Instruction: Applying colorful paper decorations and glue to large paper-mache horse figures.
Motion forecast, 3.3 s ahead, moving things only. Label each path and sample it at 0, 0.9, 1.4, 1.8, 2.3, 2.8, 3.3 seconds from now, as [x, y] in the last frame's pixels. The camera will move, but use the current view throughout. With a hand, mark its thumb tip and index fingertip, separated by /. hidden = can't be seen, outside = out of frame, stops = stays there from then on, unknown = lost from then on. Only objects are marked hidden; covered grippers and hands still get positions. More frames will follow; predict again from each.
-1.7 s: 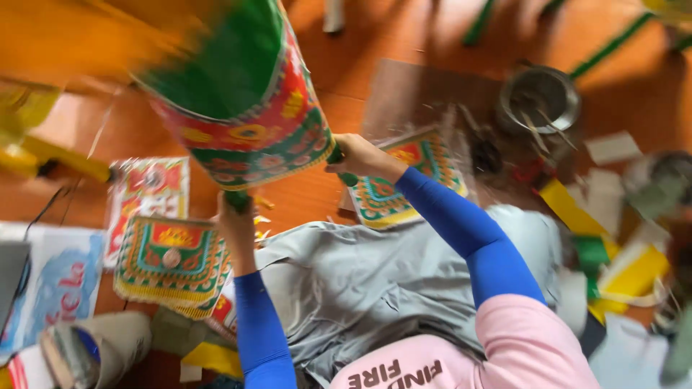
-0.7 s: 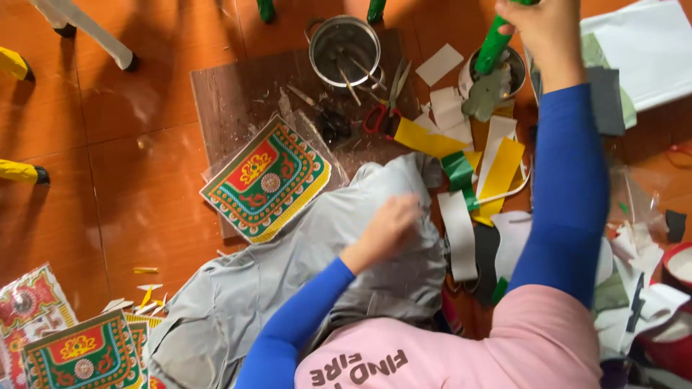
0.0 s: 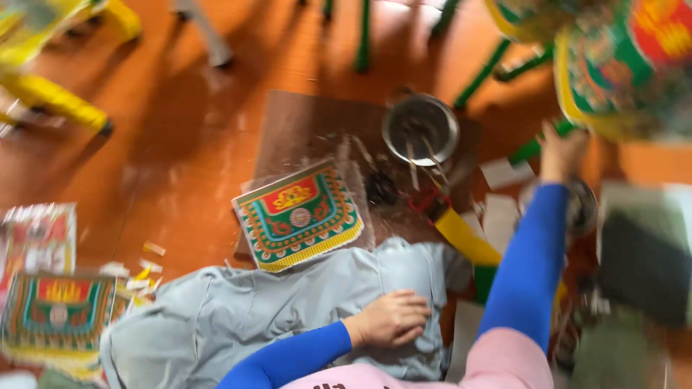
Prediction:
green paper horse with patterned saddle: [627, 70] [564, 106] [593, 110] stops
left hand: [419, 331]/[420, 325] [404, 347]/[406, 341] [404, 328]/[399, 324] [419, 299]/[428, 292] [431, 286]/[441, 282] [432, 282]/[442, 278] [436, 280]/[450, 277]
right hand: [544, 122]/[563, 117] [545, 133]/[587, 118] [528, 218]/[534, 210] [566, 313]/[568, 309] [517, 343]/[516, 343] [501, 340]/[518, 341] [496, 339]/[518, 340]

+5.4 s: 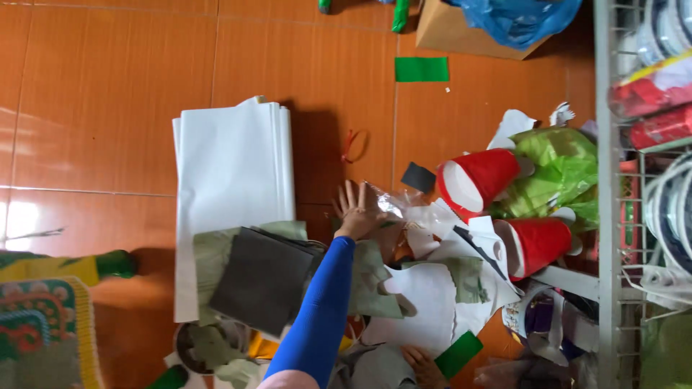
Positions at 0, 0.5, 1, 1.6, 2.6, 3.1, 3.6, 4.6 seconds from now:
plain green paper horse with gold foil: [400, 15] [400, 15] outside [370, 32] [442, 87] hidden hidden outside
grey lap cloth: [373, 367] [373, 367] [373, 367] [373, 367] [373, 367] [353, 341] outside outside
small blue plastic bag: hidden outside outside [358, 104] [397, 143] [397, 143] [397, 143] hidden
left hand: [385, 216]/[360, 183] [392, 246]/[366, 198] [392, 238]/[371, 196] [390, 239]/[386, 217] [368, 351]/[362, 350] outside outside outside
right hand: [410, 375]/[399, 353] [436, 127]/[432, 138] outside [379, 95]/[384, 98] [519, 72]/[519, 104] unknown

